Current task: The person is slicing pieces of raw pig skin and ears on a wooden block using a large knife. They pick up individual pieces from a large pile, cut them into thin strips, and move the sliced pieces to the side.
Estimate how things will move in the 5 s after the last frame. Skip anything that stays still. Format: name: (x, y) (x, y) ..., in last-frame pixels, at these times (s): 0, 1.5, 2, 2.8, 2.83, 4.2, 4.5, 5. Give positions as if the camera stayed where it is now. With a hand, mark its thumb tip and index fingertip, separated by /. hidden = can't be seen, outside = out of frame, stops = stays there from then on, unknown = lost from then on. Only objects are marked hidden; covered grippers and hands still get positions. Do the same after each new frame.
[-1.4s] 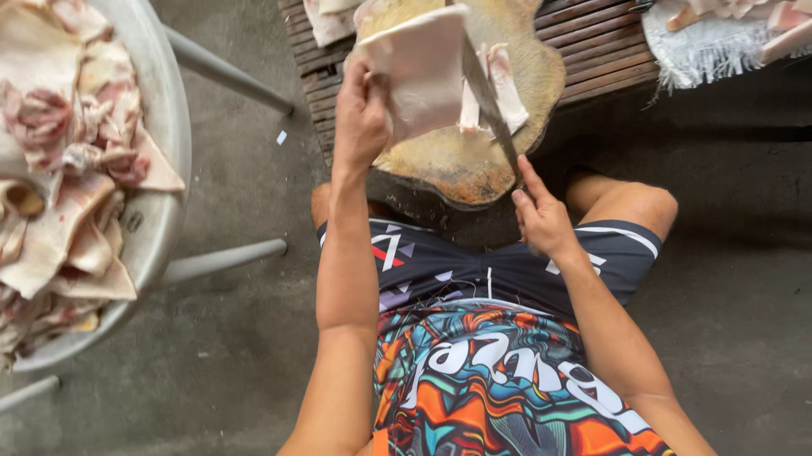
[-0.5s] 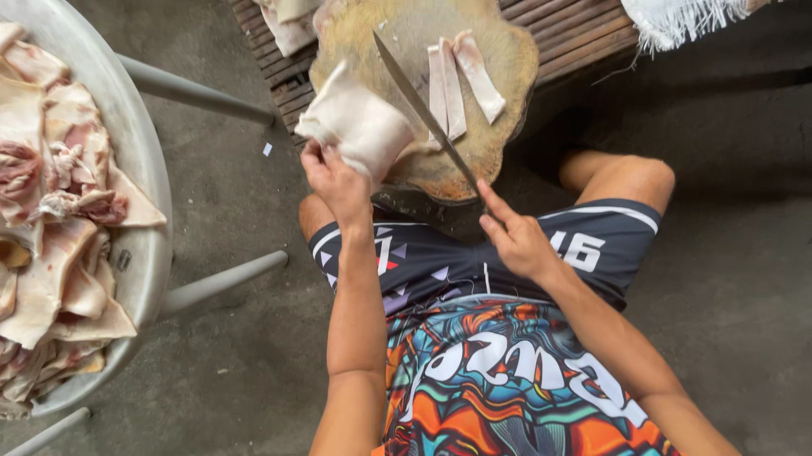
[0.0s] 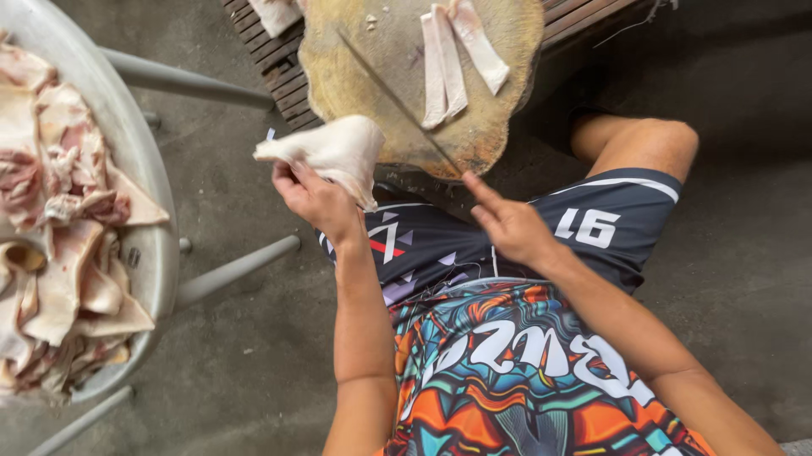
large knife: (403, 108) (429, 86) (406, 66) (431, 77) (433, 74) (410, 96) (442, 54) (408, 87)
pale pig skin piece: (332, 152) (412, 123) (406, 115) (398, 118) (399, 117) (420, 132) (422, 109) (421, 110)
left hand: (293, 156)/(288, 143) (367, 149)/(362, 143) (367, 124)/(362, 115) (363, 125)/(357, 113) (364, 125)/(358, 112) (390, 132)/(390, 133) (394, 111)/(393, 106) (391, 111)/(390, 104)
right hand: (474, 213)/(468, 174) (511, 181)/(495, 144) (482, 187)/(475, 146) (500, 185)/(495, 146) (501, 183)/(496, 143) (476, 203)/(464, 165) (491, 174)/(491, 130) (477, 193)/(469, 155)

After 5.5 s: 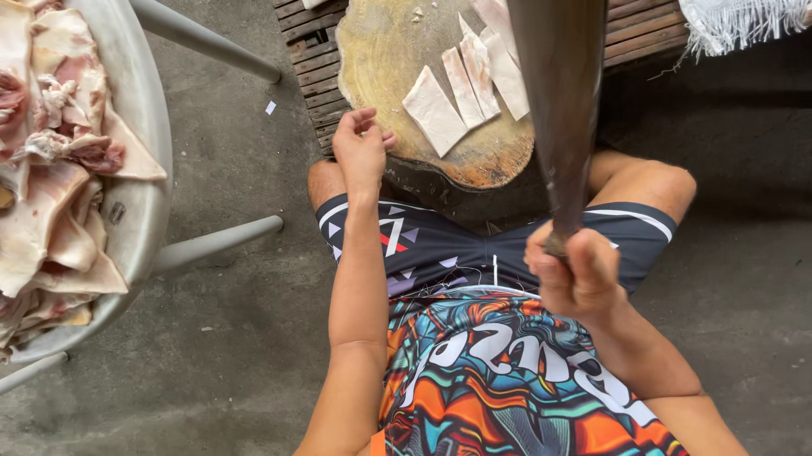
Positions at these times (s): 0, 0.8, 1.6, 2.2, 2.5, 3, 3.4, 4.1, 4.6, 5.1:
large knife: (562, 108) (641, 48) (595, 28) (535, 42) (527, 36) outside outside outside (538, 11) outside
bunch of pale pig skin strips: (488, 70) (534, 40) (503, 65) (479, 62) (472, 58) outside hidden hidden hidden hidden
pig skin piece with two red spots: hidden hidden outside outside outside outside outside outside (463, 78) (453, 79)
left hand: (375, 125)/(375, 110) (524, 72)/(563, 13) (512, 92)/(508, 54) (444, 130)/(492, 77) (460, 112)/(472, 92) outside outside outside (404, 94)/(404, 85) (404, 105)/(401, 98)
right hand: (546, 260)/(583, 247) (593, 175)/(632, 138) (568, 156)/(597, 115) (549, 154)/(562, 115) (555, 150)/(560, 116) (719, 101)/(778, 34) outside (659, 89)/(686, 45) (557, 164)/(571, 117) (583, 165)/(599, 107)

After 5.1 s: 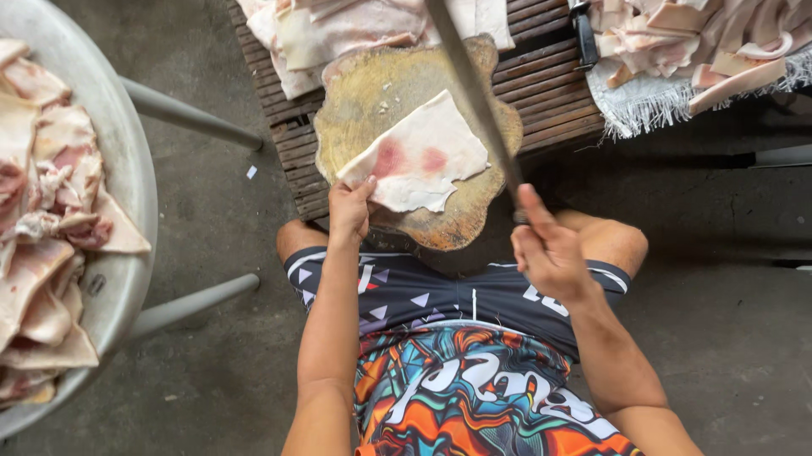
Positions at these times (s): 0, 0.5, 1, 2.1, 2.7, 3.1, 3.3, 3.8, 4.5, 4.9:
large knife: (477, 95) (453, 129) (500, 126) (428, 150) (422, 128) (462, 134) (547, 153) (454, 145) (401, 137) (396, 167)
pig skin piece with two red spots: (415, 156) (409, 159) (401, 164) (399, 170) (396, 171) (398, 171) (398, 172) (387, 174) (388, 176) (382, 183)
right hand: (520, 234)/(527, 189) (493, 230)/(491, 198) (515, 244)/(527, 206) (471, 248)/(467, 213) (473, 247)/(472, 216) (503, 271)/(510, 233) (499, 280)/(519, 263) (488, 245)/(488, 211) (468, 263)/(466, 219) (453, 261)/(446, 229)

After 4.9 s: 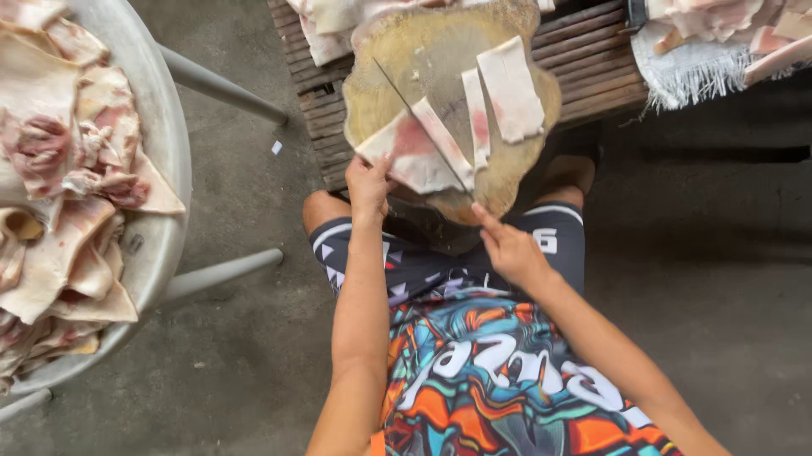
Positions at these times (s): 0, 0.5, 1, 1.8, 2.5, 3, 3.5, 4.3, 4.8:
large knife: (425, 132) (428, 142) (420, 118) (480, 125) (444, 115) (467, 111) (455, 112) (429, 112) (428, 139)
pig skin piece with two red spots: (409, 152) (431, 160) (376, 176) (410, 151) (432, 152) (428, 158) (420, 162) (419, 155) (417, 153)
left hand: (391, 150)/(385, 140) (423, 172)/(421, 160) (354, 179)/(346, 169) (392, 122)/(391, 116) (402, 170)/(403, 170) (420, 163)/(415, 174) (414, 167)/(418, 169) (390, 169)/(387, 171) (391, 154)/(386, 154)
right hand: (481, 232)/(474, 198) (481, 245)/(479, 208) (485, 252)/(483, 212) (517, 215)/(526, 179) (493, 231)/(488, 201) (505, 224)/(511, 185) (498, 227)/(502, 189) (487, 250)/(490, 209) (480, 240)/(478, 203)

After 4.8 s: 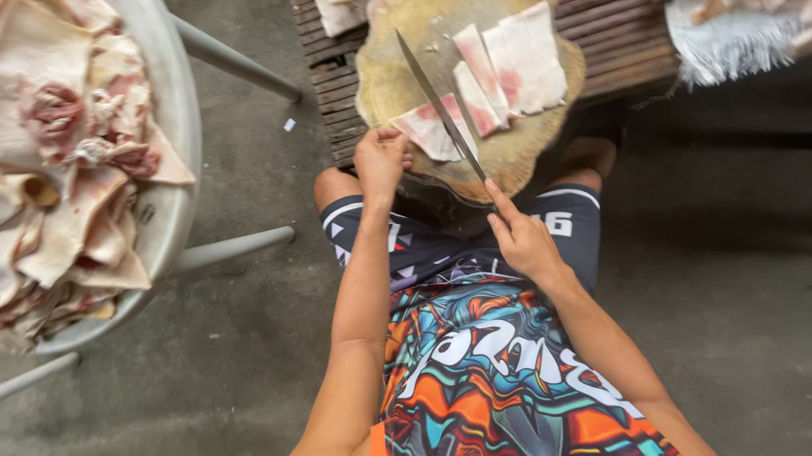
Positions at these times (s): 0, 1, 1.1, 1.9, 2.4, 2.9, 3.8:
large knife: (443, 114) (436, 115) (435, 120) (433, 120) (580, 86) (620, 72) (514, 92)
pig skin piece with two red spots: (431, 129) (423, 128) (421, 128) (395, 139) hidden hidden hidden
bunch of red-stained pig skin strips: (510, 70) (510, 70) (510, 70) (510, 70) (505, 69) (501, 65) (469, 35)
left hand: (404, 129)/(399, 130) (418, 128)/(406, 124) (430, 129)/(397, 111) (417, 135)/(400, 134) (506, 99)/(442, 86) (540, 78)/(482, 32) (471, 104)/(454, 88)
right hand: (493, 221)/(493, 183) (480, 223)/(481, 182) (483, 225)/(484, 186) (479, 223)/(484, 183) (556, 207)/(588, 166) (574, 185)/(613, 149) (544, 208)/(554, 167)

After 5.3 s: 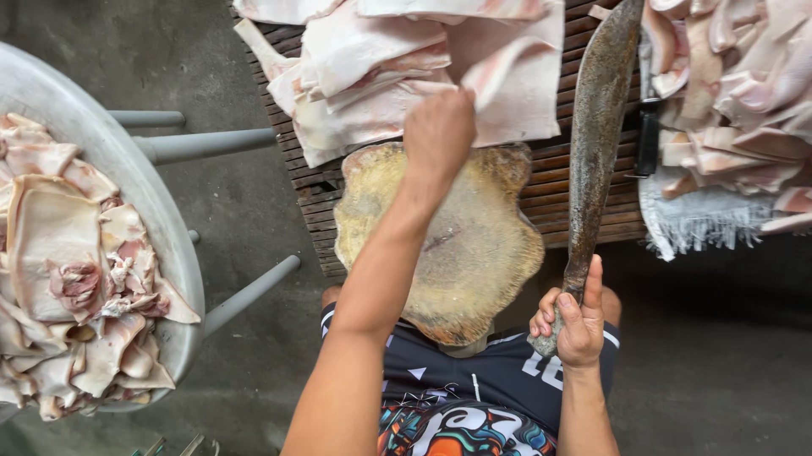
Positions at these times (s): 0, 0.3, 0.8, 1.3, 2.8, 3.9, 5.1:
large knife: (594, 152) (564, 182) (478, 236) (511, 329) (448, 246) (583, 407) (504, 364)
pig skin piece with pink patches: (505, 86) (431, 246) (431, 250) (430, 247) (427, 245) (421, 243) (417, 246)
left hand: (463, 101)/(464, 110) (402, 268)/(416, 244) (398, 236)/(368, 211) (383, 236)/(383, 220) (383, 236)/(381, 217) (386, 239)/(384, 225) (387, 243)/(389, 236)
right hand: (565, 299)/(597, 259) (546, 303)/(575, 265) (492, 340)/(504, 314) (511, 420)/(528, 428) (483, 332)/(484, 309) outside (485, 440)/outside

